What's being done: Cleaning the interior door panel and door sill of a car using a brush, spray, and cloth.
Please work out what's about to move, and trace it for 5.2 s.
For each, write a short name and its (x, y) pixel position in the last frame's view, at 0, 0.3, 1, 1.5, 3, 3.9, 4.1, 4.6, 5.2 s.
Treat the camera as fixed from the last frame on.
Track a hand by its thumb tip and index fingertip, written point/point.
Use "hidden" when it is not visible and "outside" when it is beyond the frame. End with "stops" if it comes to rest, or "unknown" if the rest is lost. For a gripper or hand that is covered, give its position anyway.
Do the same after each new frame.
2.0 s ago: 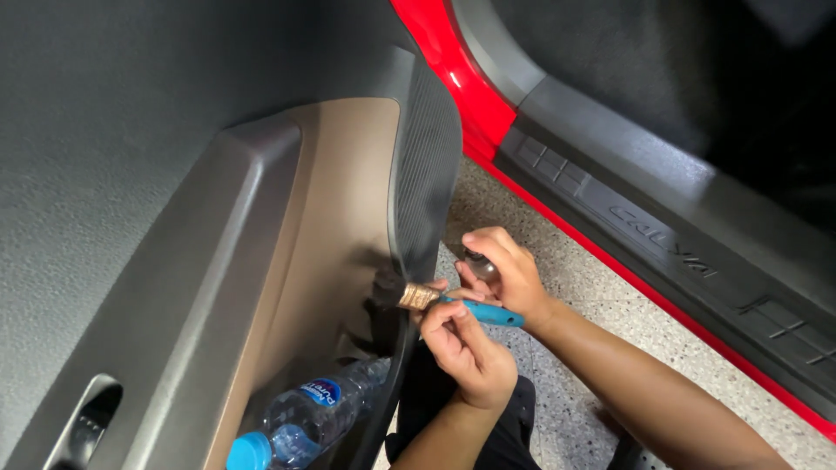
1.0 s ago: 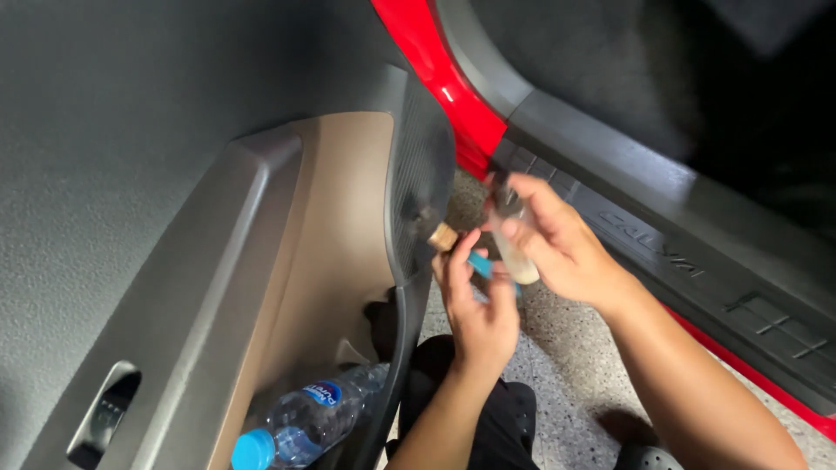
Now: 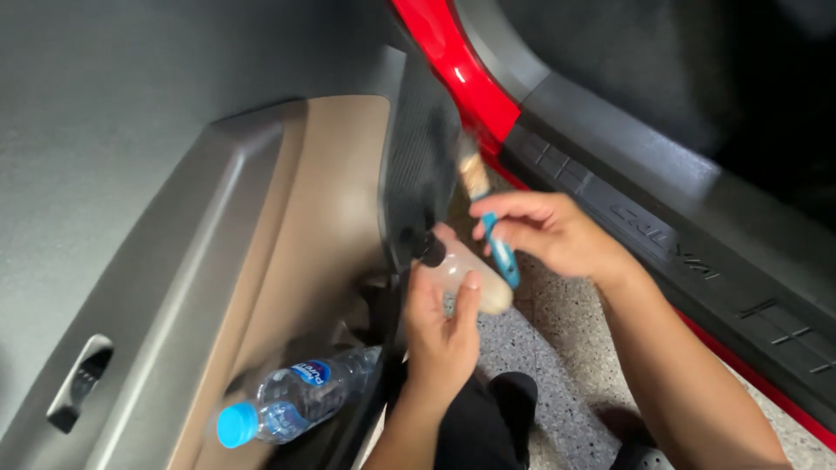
blue-handled brush: (487, 219) (526, 164) (505, 155) (524, 89) (531, 124) (547, 100) (529, 148) (527, 163) (534, 132)
small clear spray bottle with black nozzle: (462, 274) (431, 283) (411, 236) (419, 225) (434, 209) (451, 214) (450, 217) (451, 228) (452, 233)
left hand: (472, 277)/(445, 240) (447, 286)/(416, 249) (424, 230)/(389, 188) (431, 212)/(404, 173) (454, 228)/(417, 189) (470, 238)/(433, 200) (469, 236)/(433, 199) (472, 244)/(435, 210) (473, 250)/(437, 217)
right hand: (500, 239)/(479, 219) (506, 181)/(498, 163) (475, 138)/(482, 127) (482, 93)/(487, 86) (498, 112)/(503, 107) (510, 100)/(518, 98) (500, 130)/(508, 129) (495, 140)/(503, 140) (506, 130)/(512, 129)

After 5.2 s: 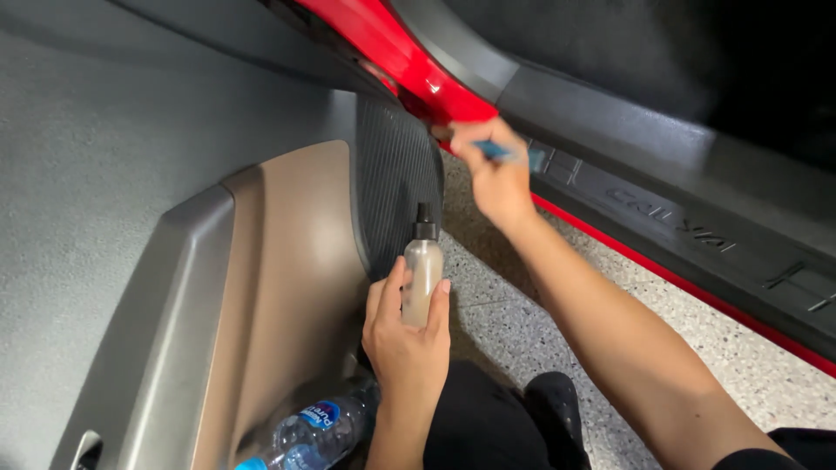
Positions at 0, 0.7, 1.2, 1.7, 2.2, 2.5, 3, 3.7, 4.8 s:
blue-handled brush: (483, 148) (487, 151) (485, 155) (483, 201) (483, 217) (484, 218) (479, 212) (478, 237) (477, 230)
small clear spray bottle with black nozzle: (421, 272) (430, 277) (430, 285) (433, 287) (431, 291) (438, 293) stops
left hand: (444, 283)/(403, 259) (452, 291)/(411, 265) (453, 295)/(412, 270) (460, 300)/(417, 276) (457, 300)/(413, 278) (463, 305)/(419, 283) stops
right hand: (456, 152)/(461, 151) (455, 156)/(463, 154) (453, 163)/(462, 160) (453, 194)/(461, 189) (456, 205)/(464, 201) (460, 209)/(469, 204) (449, 209)/(459, 205) (457, 221)/(463, 222) (457, 219)/(462, 216)

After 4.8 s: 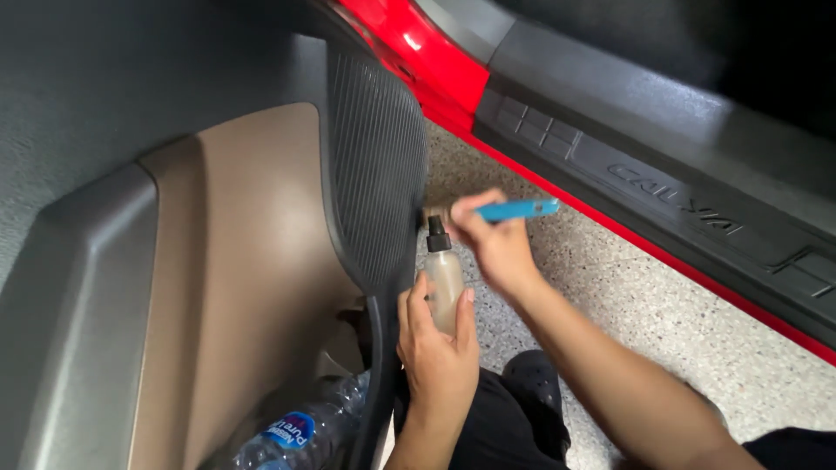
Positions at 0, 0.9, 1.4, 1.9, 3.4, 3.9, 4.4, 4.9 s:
blue-handled brush: (486, 213) (497, 184) (502, 158) (479, 221) (466, 217) (481, 126) (472, 166) (463, 190)
small clear spray bottle with black nozzle: (444, 282) (441, 287) (444, 287) (433, 290) (429, 309) (430, 309) (437, 308) (443, 313)
left hand: (470, 295)/(427, 273) (467, 300)/(423, 282) (470, 301)/(424, 283) (466, 300)/(419, 284) (459, 313)/(408, 299) (457, 312)/(407, 299) (465, 313)/(414, 300) (474, 317)/(416, 306)
right hand: (465, 199)/(471, 196) (459, 192)/(467, 187) (471, 168)/(481, 164) (447, 213)/(455, 207) (431, 214)/(444, 202) (429, 146)/(441, 140) (427, 167)/(442, 161) (415, 200)/(426, 191)

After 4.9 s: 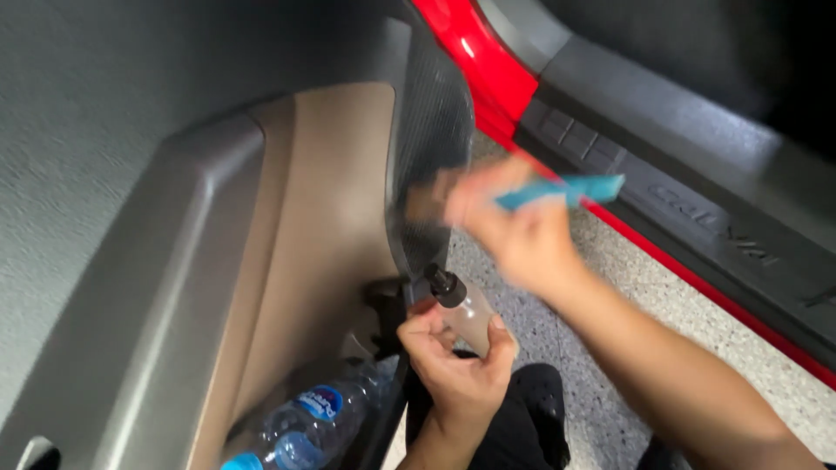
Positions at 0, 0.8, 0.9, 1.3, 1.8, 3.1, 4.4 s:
blue-handled brush: (509, 197) (499, 215) (506, 197) (487, 250) (520, 219) (522, 232) (551, 140)
small clear spray bottle with black nozzle: (470, 317) (465, 323) (464, 324) (460, 317) (466, 320) (488, 313) (500, 306)
left hand: (501, 324)/(444, 308) (493, 329)/(437, 313) (492, 330)/(437, 314) (490, 324)/(434, 310) (492, 326)/(436, 312) (512, 318)/(463, 298) (524, 318)/(480, 294)
right hand: (458, 203)/(471, 195) (459, 203)/(472, 195) (462, 197)/(475, 190) (464, 239)/(475, 234) (485, 219)/(497, 216) (503, 213)/(510, 213) (519, 138)/(528, 136)

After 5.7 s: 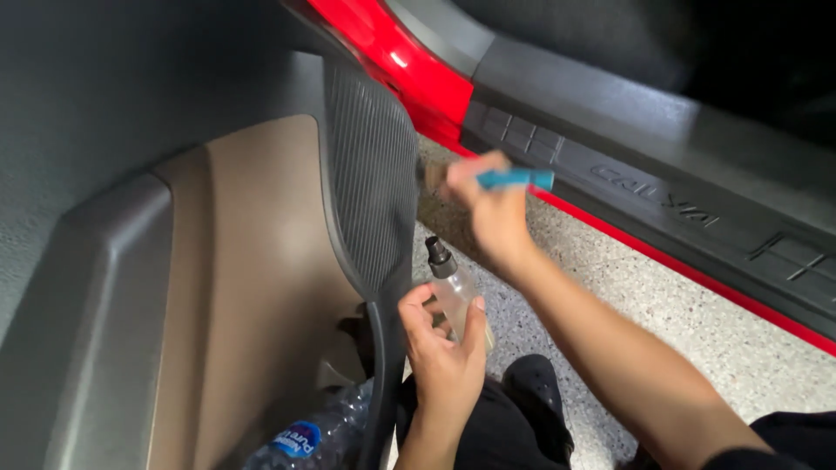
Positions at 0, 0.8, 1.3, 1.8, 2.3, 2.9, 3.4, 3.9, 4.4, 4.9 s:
blue-handled brush: (483, 179) (465, 215) (473, 139) (457, 162) (466, 111) (441, 73) (445, 128) (464, 127) (461, 198) (440, 58)
small clear spray bottle with black nozzle: (457, 295) (452, 295) (447, 293) (444, 282) (446, 290) (442, 285) (440, 290) (453, 297) (451, 287) (451, 287)
left hand: (481, 305)/(437, 285) (477, 306)/(433, 287) (473, 298)/(429, 279) (467, 292)/(421, 271) (467, 298)/(422, 273) (463, 298)/(417, 274) (458, 298)/(409, 273) (475, 304)/(423, 282) (468, 295)/(423, 275) (468, 297)/(423, 269)
right hand: (454, 172)/(463, 172) (443, 193)/(452, 195) (441, 143)/(451, 143) (424, 139)/(433, 137) (430, 116)/(439, 114) (402, 91)/(413, 88) (396, 110)/(410, 105) (423, 149)/(434, 146) (425, 184)/(439, 179) (391, 81)/(405, 77)

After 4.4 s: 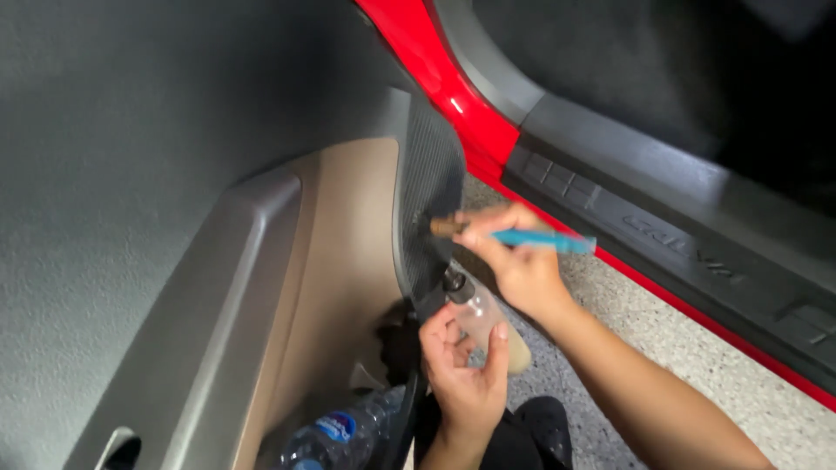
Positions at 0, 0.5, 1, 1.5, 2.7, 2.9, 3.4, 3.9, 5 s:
blue-handled brush: (504, 236) (506, 108) (515, 100) (520, 189) (494, 279) (478, 306) (486, 271) (464, 302) (504, 111)
small clear spray bottle with black nozzle: (485, 320) (485, 321) (484, 316) (484, 320) (485, 376) (481, 373) (487, 380) (492, 375) (486, 288)
left hand: (500, 330)/(458, 305) (501, 333)/(459, 300) (503, 333)/(462, 299) (506, 332)/(463, 305) (503, 383)/(460, 367) (500, 385)/(459, 367) (501, 386)/(460, 368) (505, 388)/(462, 366) (501, 293)/(454, 272)
right hand: (470, 218)/(485, 216) (457, 124)/(470, 121) (460, 132)/(472, 126) (491, 173)/(503, 177) (462, 298)/(470, 291) (450, 317)/(458, 313) (442, 268)/(451, 264) (434, 344)/(436, 337) (455, 102)/(472, 96)

